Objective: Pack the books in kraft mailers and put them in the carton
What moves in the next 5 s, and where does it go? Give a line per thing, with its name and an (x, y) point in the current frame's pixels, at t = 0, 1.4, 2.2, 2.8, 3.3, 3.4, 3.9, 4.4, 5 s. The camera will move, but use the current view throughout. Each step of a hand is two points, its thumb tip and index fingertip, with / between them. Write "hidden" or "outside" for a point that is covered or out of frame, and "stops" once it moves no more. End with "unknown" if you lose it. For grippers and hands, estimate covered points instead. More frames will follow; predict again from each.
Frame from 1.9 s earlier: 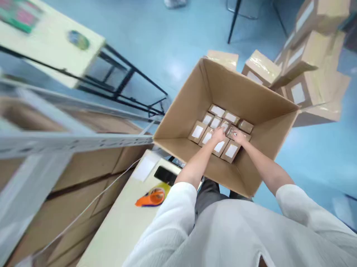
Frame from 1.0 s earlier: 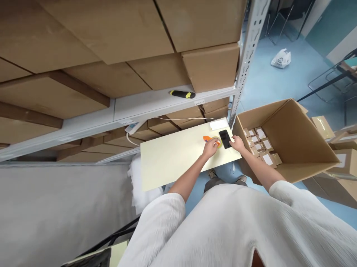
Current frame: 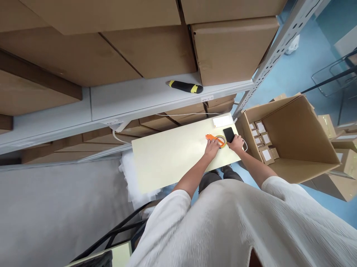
orange and blue tape dispenser: (216, 140) (214, 140) (213, 140) (191, 131) (139, 93) (142, 93) stops
left hand: (218, 147)/(221, 147) (212, 154)/(218, 148) (203, 154)/(208, 149) (193, 155)/(198, 148) (179, 160)/(183, 151) (177, 162)/(180, 154) (168, 175)/(169, 165) (127, 244)/(123, 233) outside
right hand: (228, 142)/(234, 137) (233, 141)/(235, 134) (212, 147)/(213, 143) (200, 139)/(198, 134) (151, 100)/(149, 88) (153, 98)/(149, 86) (150, 135)/(136, 128) (106, 227)/(101, 225) outside

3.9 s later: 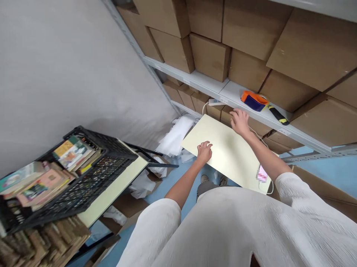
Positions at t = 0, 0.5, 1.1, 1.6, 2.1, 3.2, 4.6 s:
small pink book: (40, 188) (40, 188) (40, 188) (40, 188) (48, 191) (40, 186) (209, 147)
left hand: (209, 151)/(214, 146) (159, 163)/(163, 155) (95, 189)/(99, 179) (51, 199)/(51, 189) (39, 205)/(43, 191) (24, 204)/(36, 193) (203, 145)/(203, 148)
right hand: (231, 121)/(229, 112) (168, 142)/(165, 139) (100, 167)/(97, 166) (64, 180)/(58, 184) (54, 188)/(53, 190) (46, 183)/(45, 184) (214, 152)/(213, 152)

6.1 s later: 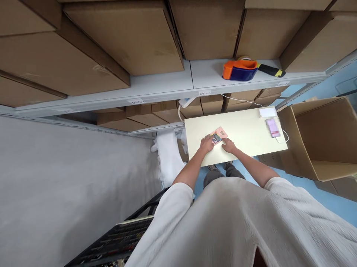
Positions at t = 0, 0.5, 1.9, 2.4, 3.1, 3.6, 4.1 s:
small pink book: (218, 136) (218, 135) (220, 138) (211, 139) (211, 139) (223, 135) (217, 136)
left hand: (212, 144)/(214, 137) (215, 147)/(215, 140) (220, 148)/(221, 141) (209, 144)/(206, 136) (209, 154)/(210, 143) (219, 148)/(223, 138) (215, 142)/(212, 136)
right hand: (223, 145)/(222, 139) (222, 143)/(220, 139) (223, 141)/(224, 139) (216, 142)/(214, 144) (217, 144)/(217, 141) (227, 139)/(227, 138) (219, 143)/(217, 142)

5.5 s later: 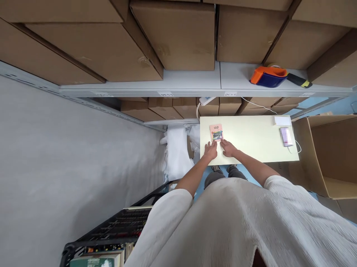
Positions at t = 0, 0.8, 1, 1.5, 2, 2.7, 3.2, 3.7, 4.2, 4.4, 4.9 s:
black and yellow utility knife: (298, 81) (298, 81) (298, 81) (298, 81) (298, 81) (295, 81) (288, 127) (275, 140) (278, 143) stops
small pink book: (216, 133) (207, 126) stops
left hand: (215, 152)/(217, 142) (208, 144)/(208, 133) (209, 144)/(208, 132) (209, 149)/(208, 135) (225, 144)/(226, 133) (241, 146)/(240, 138) (242, 150)/(242, 144) (237, 153)/(237, 148) (234, 150)/(235, 144) (234, 148)/(234, 142) (231, 146)/(231, 140)
right hand: (224, 153)/(219, 143) (214, 145)/(210, 137) (214, 145)/(210, 136) (219, 146)/(216, 136) (280, 106)/(281, 98) (292, 84)/(292, 81) (284, 130)/(285, 127) (273, 144)/(272, 141) (280, 122)/(278, 119) (280, 98)/(281, 87) (270, 82)/(269, 74)

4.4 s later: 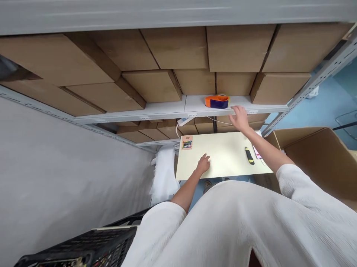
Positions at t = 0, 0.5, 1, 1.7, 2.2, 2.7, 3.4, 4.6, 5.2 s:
orange and blue tape dispenser: (217, 102) (216, 103) (225, 112) (241, 153) (240, 154) (239, 151) (241, 154) stops
left hand: (208, 163)/(209, 157) (205, 161)/(206, 156) (208, 161)/(211, 156) (210, 167)/(213, 162) (211, 167)/(213, 162) (210, 165)/(211, 160) (180, 183)/(179, 175) (162, 185)/(160, 181) (171, 178)/(169, 175)
right hand: (230, 116)/(230, 108) (220, 105)/(220, 100) (229, 120)/(229, 116) (240, 159)/(240, 156) (239, 161)/(238, 158) (235, 154)/(236, 152) (194, 161)/(194, 159) (165, 162)/(165, 160) (171, 163)/(172, 159)

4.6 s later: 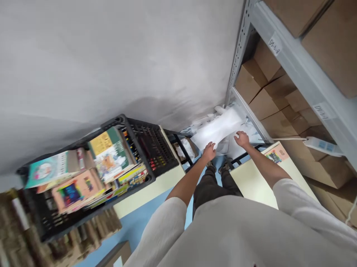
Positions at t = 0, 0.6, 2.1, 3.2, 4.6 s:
white foam wrapping sheet: (218, 128) (216, 130) (218, 130) (251, 138) (258, 183)
left hand: (215, 150)/(216, 144) (217, 142)/(217, 137) (218, 142)/(219, 138) (239, 151)/(244, 149) (253, 188)/(256, 184)
right hand: (235, 137)/(236, 134) (228, 129)/(230, 127) (233, 123)/(232, 122) (261, 147)/(260, 143) (268, 202)/(266, 196)

